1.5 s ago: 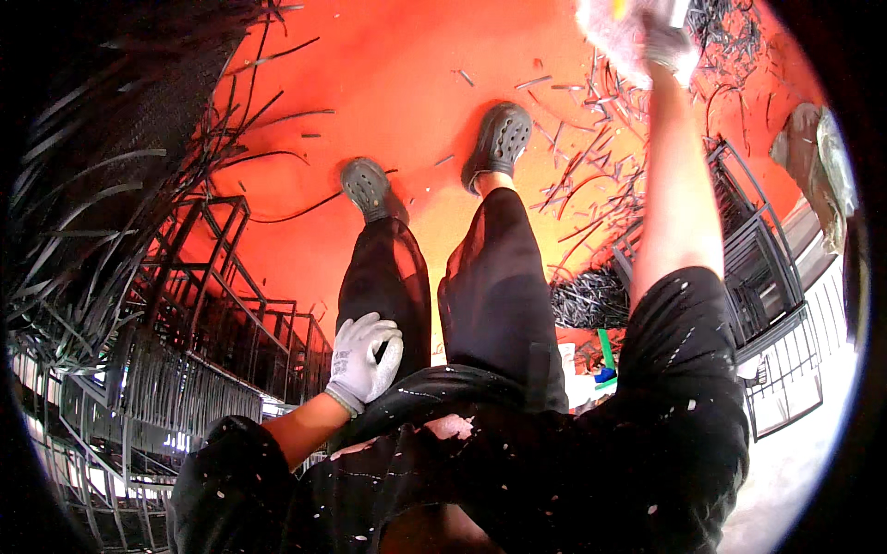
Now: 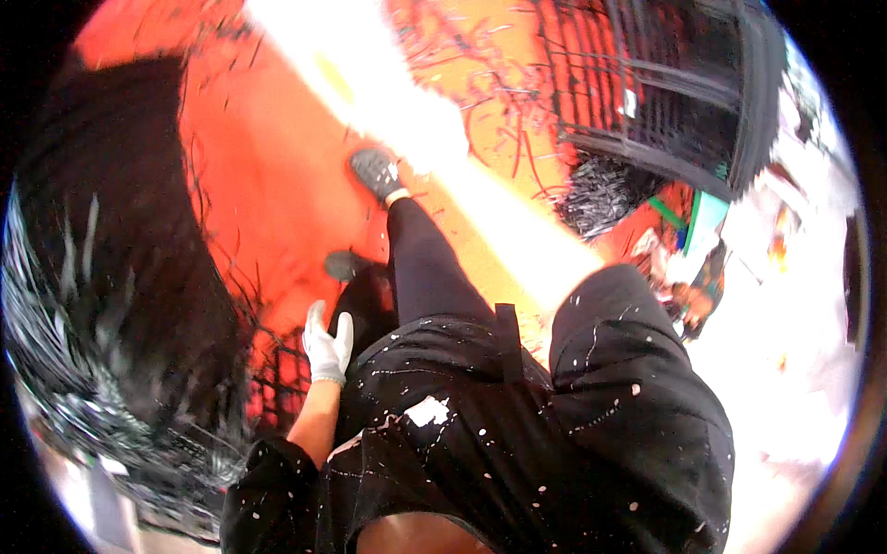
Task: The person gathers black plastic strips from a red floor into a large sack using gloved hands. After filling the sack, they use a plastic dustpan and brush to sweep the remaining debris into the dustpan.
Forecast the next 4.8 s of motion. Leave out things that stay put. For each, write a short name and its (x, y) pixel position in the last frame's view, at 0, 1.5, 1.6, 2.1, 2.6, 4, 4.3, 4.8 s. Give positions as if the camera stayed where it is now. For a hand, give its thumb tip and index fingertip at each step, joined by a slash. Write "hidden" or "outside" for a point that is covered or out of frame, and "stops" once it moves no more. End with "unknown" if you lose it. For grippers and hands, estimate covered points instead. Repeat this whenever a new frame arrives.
clear plastic lid with yellow handle: (330, 69) (387, 296) (393, 286) (399, 162) (461, 212) (405, 115) (368, 37) (533, 103)
left hand: (344, 316)/(324, 304) (256, 279)/(272, 253) (256, 274)/(271, 254) (268, 269)/(279, 252) (266, 268)/(277, 252) (263, 265)/(272, 250) (272, 268)/(274, 254) (315, 209)/(311, 205)
right hand: (398, 114)/(403, 114) (381, 299)/(377, 301) (374, 284)/(375, 289) (376, 145)/(374, 148) (445, 219)/(444, 221) (377, 107)/(382, 101) (365, 25)/(370, 28) (522, 130)/(523, 125)

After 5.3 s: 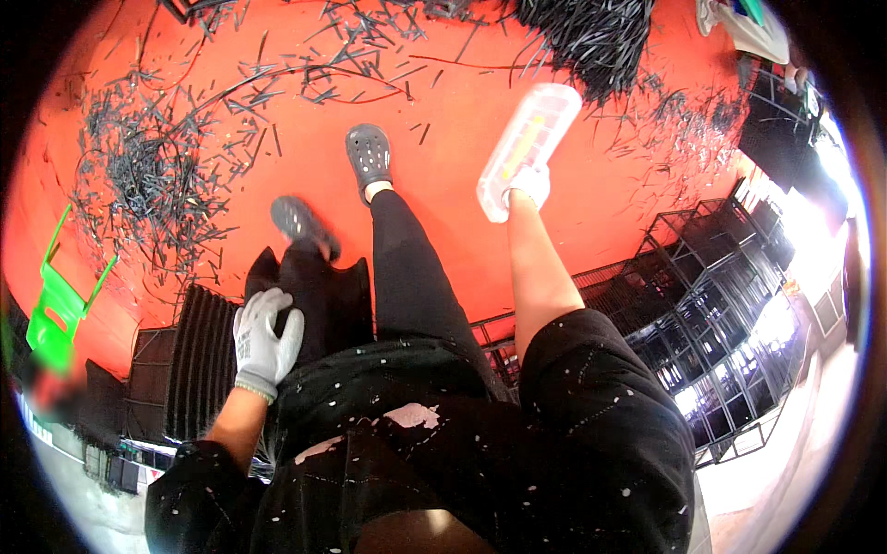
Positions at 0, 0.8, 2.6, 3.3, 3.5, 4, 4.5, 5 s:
clear plastic lid with yellow handle: (528, 144) (357, 53) hidden hidden hidden hidden hidden hidden
left hand: (295, 317)/(286, 303) (319, 296)/(317, 283) unknown
right hand: (529, 169)/(529, 162) (380, 104)/(384, 98) (98, 210)/(89, 150) unknown

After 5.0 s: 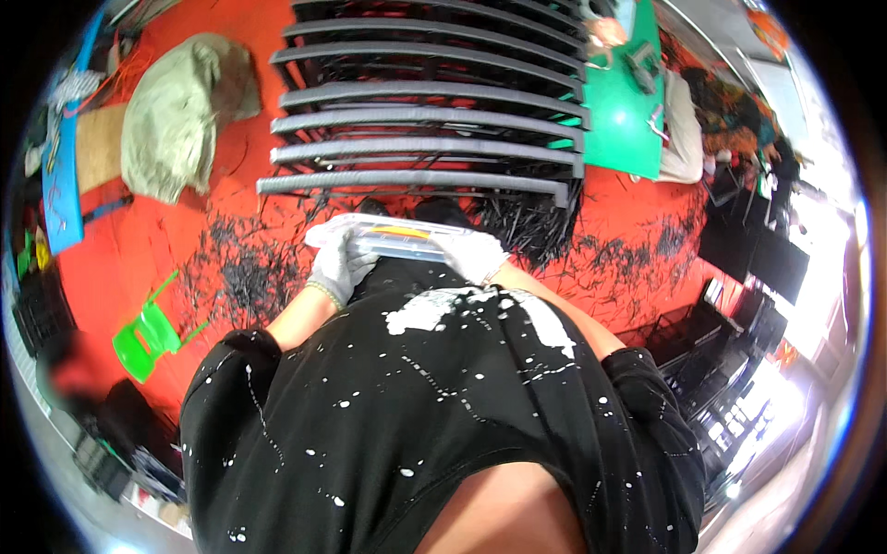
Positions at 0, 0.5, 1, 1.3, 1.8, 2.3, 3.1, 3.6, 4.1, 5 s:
clear plastic lid with yellow handle: (398, 234) (390, 227) (350, 278) (358, 266) (396, 255) (444, 215) (385, 228) (335, 219) (302, 228) hidden
left hand: (346, 227)/(360, 232) (348, 250)/(362, 248) (357, 338)/(352, 327) (331, 365)/(327, 357) (340, 366)/(334, 357) (341, 364)/(339, 356) (338, 365)/(337, 358) (347, 369)/(346, 362) (350, 367)/(349, 360) (349, 361)/(348, 353)
right hand: (444, 250)/(433, 238) (442, 239)/(422, 227) (398, 261)/(386, 254) (390, 276)/(388, 261) (412, 270)/(415, 261) (437, 221)/(447, 222) (383, 242)/(386, 236) (354, 240)/(354, 232) (309, 235)/(316, 229) (289, 237)/(294, 232)

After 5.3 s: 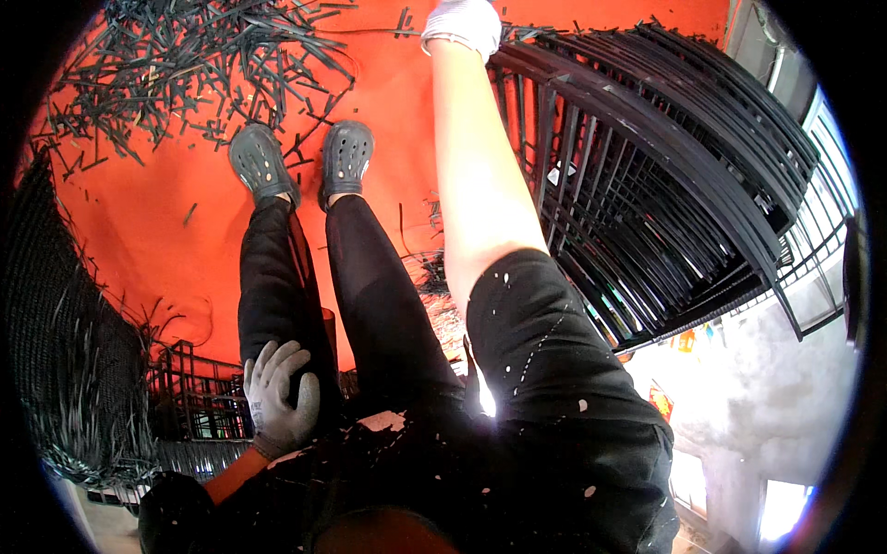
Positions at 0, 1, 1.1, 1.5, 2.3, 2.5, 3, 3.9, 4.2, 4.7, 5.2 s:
clear plastic lid with yellow handle: hidden hidden hidden (368, 27) (418, 36) (319, 48) (436, 123) (444, 174) (442, 173) (440, 174) (456, 127)
long black plastic strip: (377, 30) (377, 30) (377, 30) (377, 30) (377, 30) (377, 30) (377, 30) (416, 44) (405, 58) (387, 83) (454, 115)
left hand: (307, 381)/(301, 355) (306, 385)/(301, 359) (304, 384)/(300, 359) (303, 382)/(299, 358) (308, 385)/(304, 362) (306, 384)/(304, 361) (306, 136)/(314, 115) (372, 40)/(347, 45) (448, 99)/(416, 96) (268, 121)/(257, 129) (561, 213)/(538, 202)
right hand: outside outside outside (383, 30)/(390, 30) (412, 75)/(415, 66) (328, 63)/(340, 53) (445, 178)/(459, 161) (443, 200)/(442, 202) (440, 201)/(439, 202) (442, 199)/(442, 199) (436, 198)/(441, 193)

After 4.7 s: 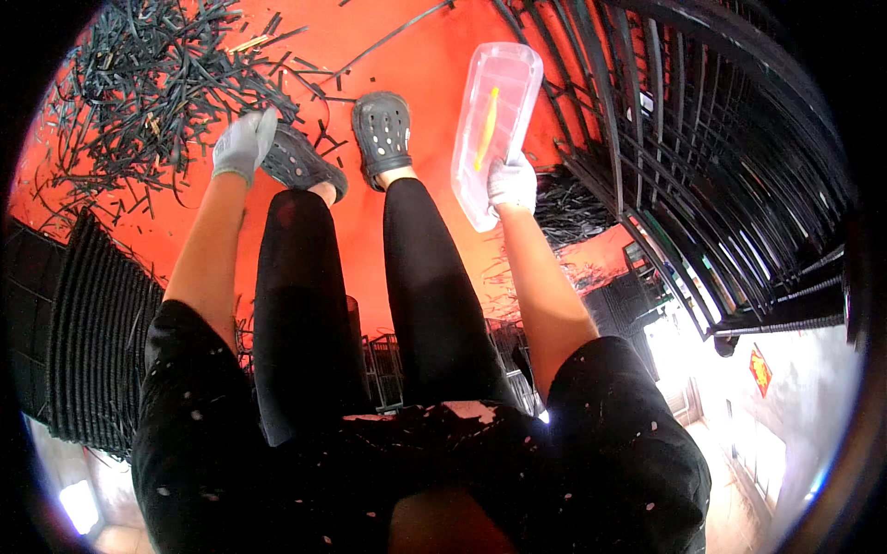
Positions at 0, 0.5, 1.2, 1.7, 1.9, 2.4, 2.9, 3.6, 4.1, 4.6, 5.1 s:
clear plastic lid with yellow handle: (491, 129) (497, 71) (482, 129) (504, 125) (508, 86) (400, 22) (314, 27) outside outside outside outside
long black plastic strip: (381, 43) (428, 56) (324, 31) hidden hidden hidden hidden hidden hidden hidden hidden
left hand: (275, 119)/(268, 130) (626, 168)/(592, 154) (249, 101)/(242, 120) (88, 320)/(88, 332) (87, 179)/(75, 155) (327, 346)/(311, 309) (315, 292)/(267, 248) outside outside outside outside
right hand: (498, 158)/(500, 157) (493, 157)/(498, 150) (485, 161)/(488, 161) (515, 147)/(515, 142) (496, 122)/(499, 114) (412, 79)/(413, 53) (325, 84)/(346, 48) (369, 330)/(381, 297) (331, 337)/(332, 321) (345, 341)/(346, 322) (347, 349)/(345, 330)

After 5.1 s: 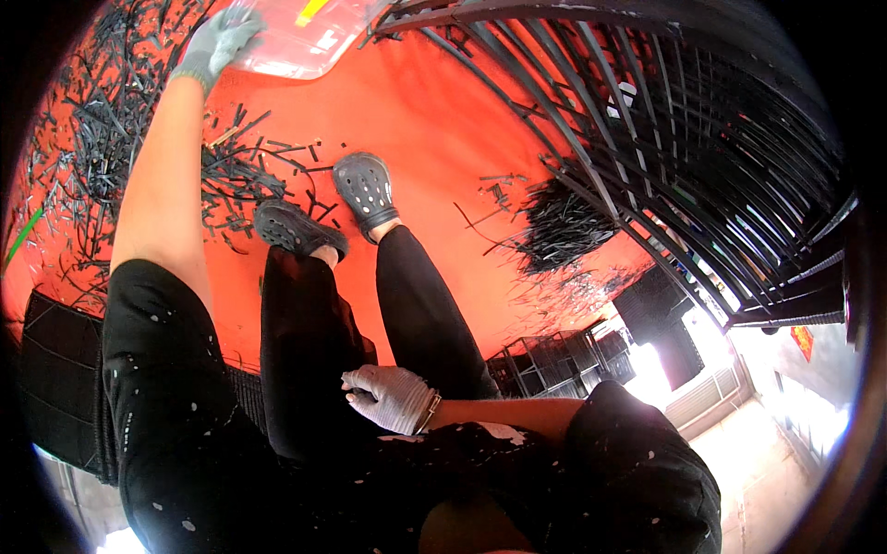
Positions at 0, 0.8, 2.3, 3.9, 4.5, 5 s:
clear plastic lid with yellow handle: (308, 17) (180, 41) outside (137, 42) (292, 51) (165, 144)
left hand: (245, 30)/(244, 21) (174, 98)/(166, 90) outside (137, 93)/(132, 97) (233, 114)/(241, 112) (179, 202)/(176, 201)
right hand: (351, 398)/(348, 382) (346, 391)/(345, 374) (331, 399)/(329, 382) (336, 398)/(338, 390) (344, 394)/(345, 386) (365, 346)/(367, 336)

